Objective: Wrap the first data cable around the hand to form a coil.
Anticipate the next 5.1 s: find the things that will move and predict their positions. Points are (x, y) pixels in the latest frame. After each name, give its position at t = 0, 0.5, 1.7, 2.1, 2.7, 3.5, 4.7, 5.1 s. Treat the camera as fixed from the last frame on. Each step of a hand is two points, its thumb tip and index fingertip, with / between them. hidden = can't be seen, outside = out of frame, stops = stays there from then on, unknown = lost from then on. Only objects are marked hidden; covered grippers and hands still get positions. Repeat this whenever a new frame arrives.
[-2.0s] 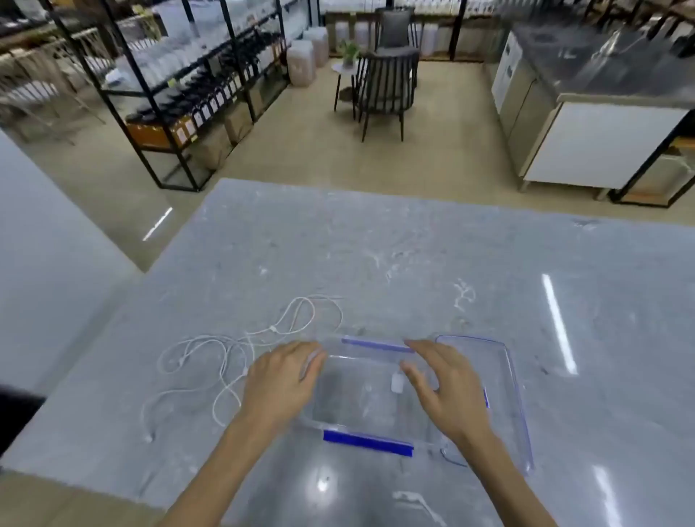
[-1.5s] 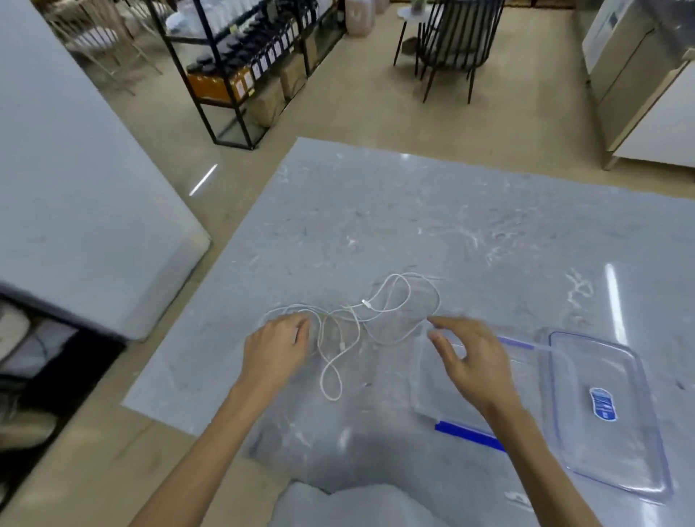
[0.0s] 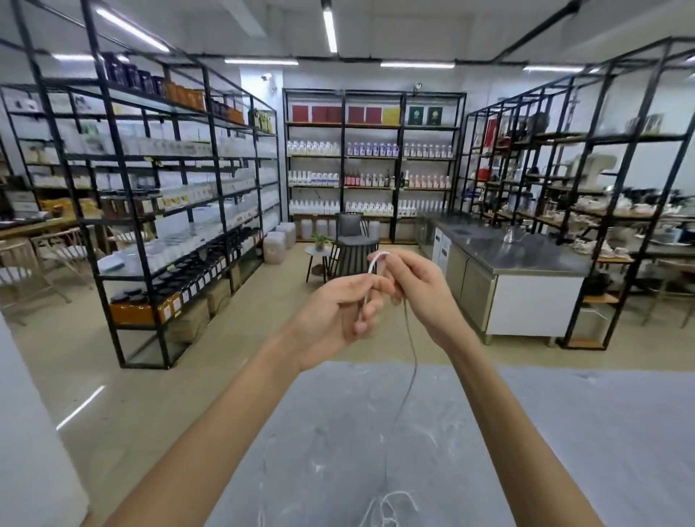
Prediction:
long white data cable: (408, 321) (395, 327) (394, 340) (382, 334) (373, 359) (348, 368) (337, 360) (376, 378)
left hand: (374, 280)/(395, 293) (412, 264)/(439, 279) (397, 290)/(427, 362) (406, 296)/(439, 309) (371, 304)/(412, 388) (359, 304)/(379, 334) (343, 297)/(373, 329) (371, 324)/(421, 397)
right hand: (390, 255)/(371, 260) (392, 292)/(393, 286) (409, 300)/(402, 306) (384, 318)/(382, 333) (388, 315)/(387, 319) (350, 395)/(372, 412) (340, 418)/(328, 427) (384, 330)/(385, 335)

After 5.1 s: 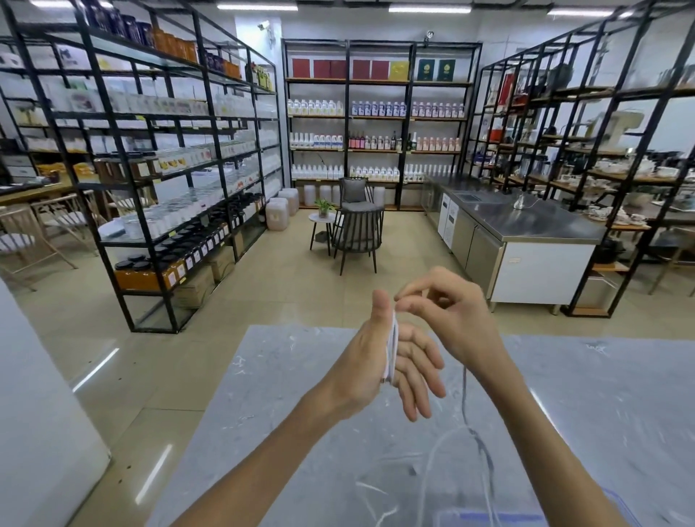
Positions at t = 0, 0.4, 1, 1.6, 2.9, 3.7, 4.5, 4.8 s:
long white data cable: (391, 350) (350, 341) (335, 366) (315, 343) (304, 322) (346, 348) (353, 353) (388, 407)
left hand: (384, 291)/(438, 369) (369, 284)/(387, 318) (373, 314)/(365, 374) (340, 313)/(332, 360) (331, 296)/(323, 337) (362, 296)/(372, 345) (388, 339)/(406, 337) (434, 393)/(449, 409)
right hand: (398, 297)/(399, 303) (345, 402)/(336, 404) (360, 327)/(363, 336) (390, 370)/(370, 344) (438, 382)/(433, 375) (382, 303)/(359, 312) (354, 375)/(363, 410) (398, 301)/(379, 301)

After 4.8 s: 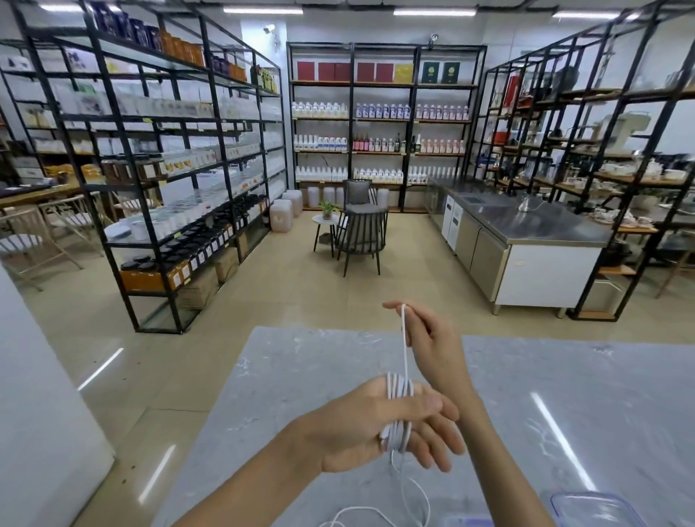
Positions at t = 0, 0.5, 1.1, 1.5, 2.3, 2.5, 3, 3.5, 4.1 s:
long white data cable: (397, 411) (341, 349) (362, 380) (331, 379) (372, 430) (431, 470) (469, 460) (491, 416) (482, 393)
left hand: (445, 398)/(460, 414) (373, 346)/(378, 352) (356, 318)/(402, 375) (361, 380)/(370, 377) (409, 417)/(413, 467) (443, 404)/(474, 491) (521, 494)/(501, 521) (512, 399)/(490, 431) (467, 365)/(483, 384)
right hand: (406, 304)/(388, 304) (357, 417)/(355, 422) (366, 342)/(357, 352) (340, 474)/(329, 465) (398, 465)/(387, 470) (447, 432)/(436, 437) (480, 444)/(462, 435) (494, 403)/(486, 399) (485, 383)/(465, 363)

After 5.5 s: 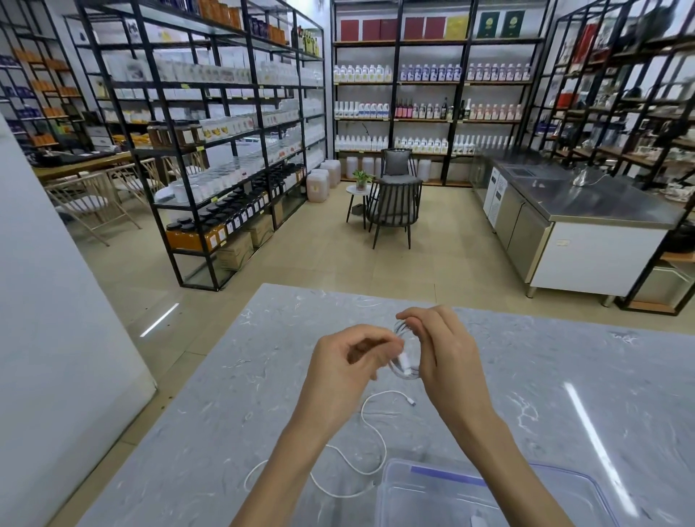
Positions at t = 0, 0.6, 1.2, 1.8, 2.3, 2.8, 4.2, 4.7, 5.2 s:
long white data cable: (405, 352) (392, 348) (407, 345) (388, 344) (413, 363) (413, 375) (394, 370) (394, 389) (391, 408)
left hand: (400, 352)/(403, 346) (393, 346)/(401, 355) (379, 354)/(396, 348) (379, 331)/(386, 354) (399, 326)/(399, 363) (402, 342)/(399, 371) (385, 349)/(386, 374) (384, 378)/(393, 379) (375, 408)/(377, 402)
right hand: (415, 324)/(403, 317) (405, 322)/(385, 319) (426, 306)/(404, 315) (403, 318)/(387, 317) (404, 358)/(394, 348) (405, 363)/(396, 351) (409, 370)/(396, 350) (414, 376)/(399, 360) (410, 400)/(399, 388)

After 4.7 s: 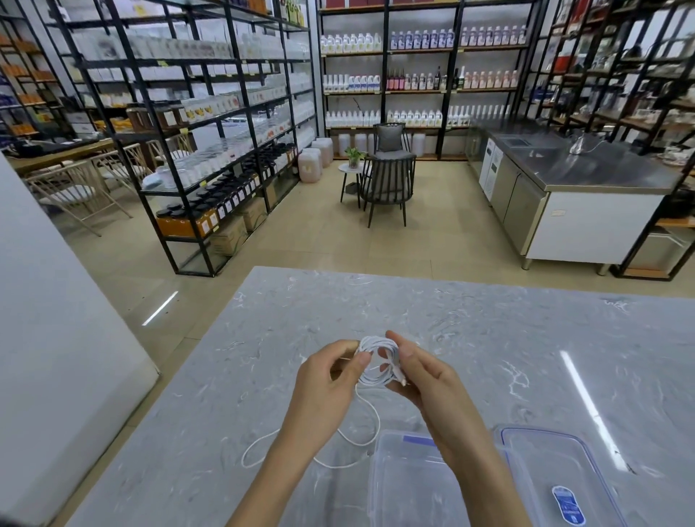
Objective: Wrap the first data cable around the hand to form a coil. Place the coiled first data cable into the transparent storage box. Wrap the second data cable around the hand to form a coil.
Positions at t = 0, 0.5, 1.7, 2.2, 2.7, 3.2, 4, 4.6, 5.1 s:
long white data cable: (378, 362) (377, 381) (419, 466) (398, 473) (398, 471) (398, 471) (398, 471) (398, 471) hidden
off-white data cable: (342, 437) (342, 437) (342, 437) (342, 437) (342, 437) (342, 437) (292, 418) (236, 340) (260, 127)
left hand: (368, 352)/(378, 352) (362, 382)/(364, 376) (384, 474)/(381, 445) (380, 477)/(386, 445) (375, 485)/(385, 446) (380, 481)/(384, 445) (332, 468)/(343, 482) (264, 286)/(265, 304) (261, 100)/(283, 117)
right hand: (399, 348)/(383, 333) (397, 372)/(386, 362) (433, 474)/(429, 464) (411, 475)/(410, 473) (426, 469)/(423, 476) (429, 463)/(417, 473) (362, 456)/(356, 448) (263, 299)/(251, 282) (281, 103)/(261, 95)

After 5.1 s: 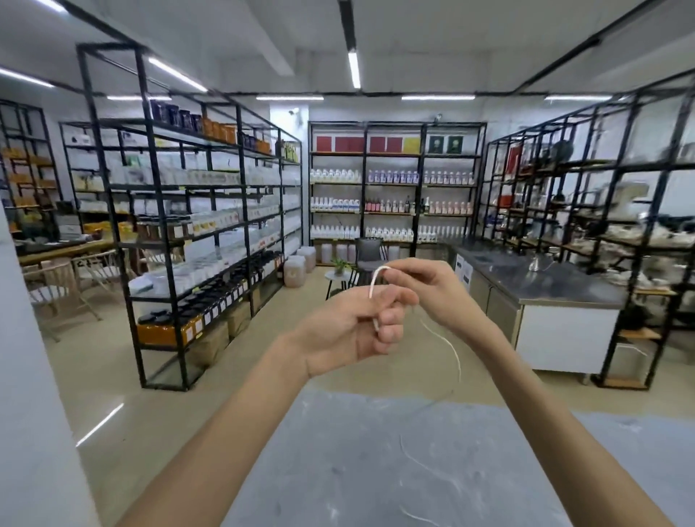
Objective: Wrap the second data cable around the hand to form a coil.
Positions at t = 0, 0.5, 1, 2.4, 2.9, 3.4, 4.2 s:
off-white data cable: (418, 321) (394, 361) (380, 305) (382, 345) (373, 381) (340, 366) (359, 433)
left hand: (399, 290)/(417, 303) (415, 316)/(414, 354) (367, 240)/(410, 292) (357, 281)/(416, 362) (364, 326)/(407, 405) (328, 310)/(373, 368) (366, 360)/(383, 455)
right hand: (388, 279)/(375, 274) (402, 361)/(404, 372) (393, 332)/(385, 355) (381, 329)/(375, 347) (386, 345)/(388, 346) (349, 412)/(351, 403) (378, 388)/(365, 391)

